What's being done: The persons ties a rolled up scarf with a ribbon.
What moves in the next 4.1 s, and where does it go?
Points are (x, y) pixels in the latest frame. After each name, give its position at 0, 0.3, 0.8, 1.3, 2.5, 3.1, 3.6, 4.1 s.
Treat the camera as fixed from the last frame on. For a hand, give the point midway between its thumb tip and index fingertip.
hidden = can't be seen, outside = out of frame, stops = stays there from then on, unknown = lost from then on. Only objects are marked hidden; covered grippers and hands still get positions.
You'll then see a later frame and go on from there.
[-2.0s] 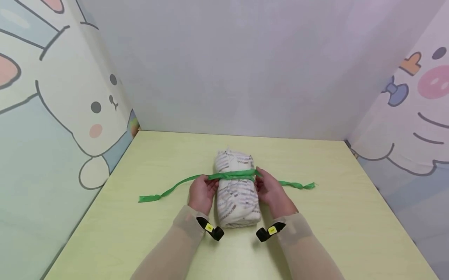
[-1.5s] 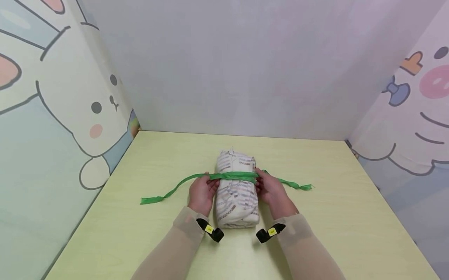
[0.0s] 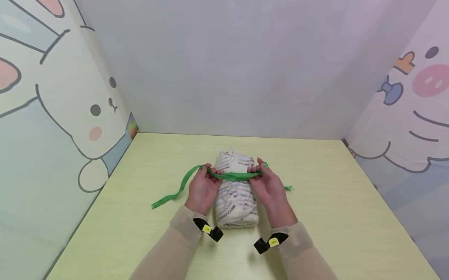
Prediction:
left hand: (205, 166) (207, 165) (218, 164) (231, 164) (234, 168) (233, 170) (228, 166) (228, 166)
right hand: (263, 162) (258, 164) (251, 163) (241, 165) (237, 168) (236, 169) (238, 172) (240, 169)

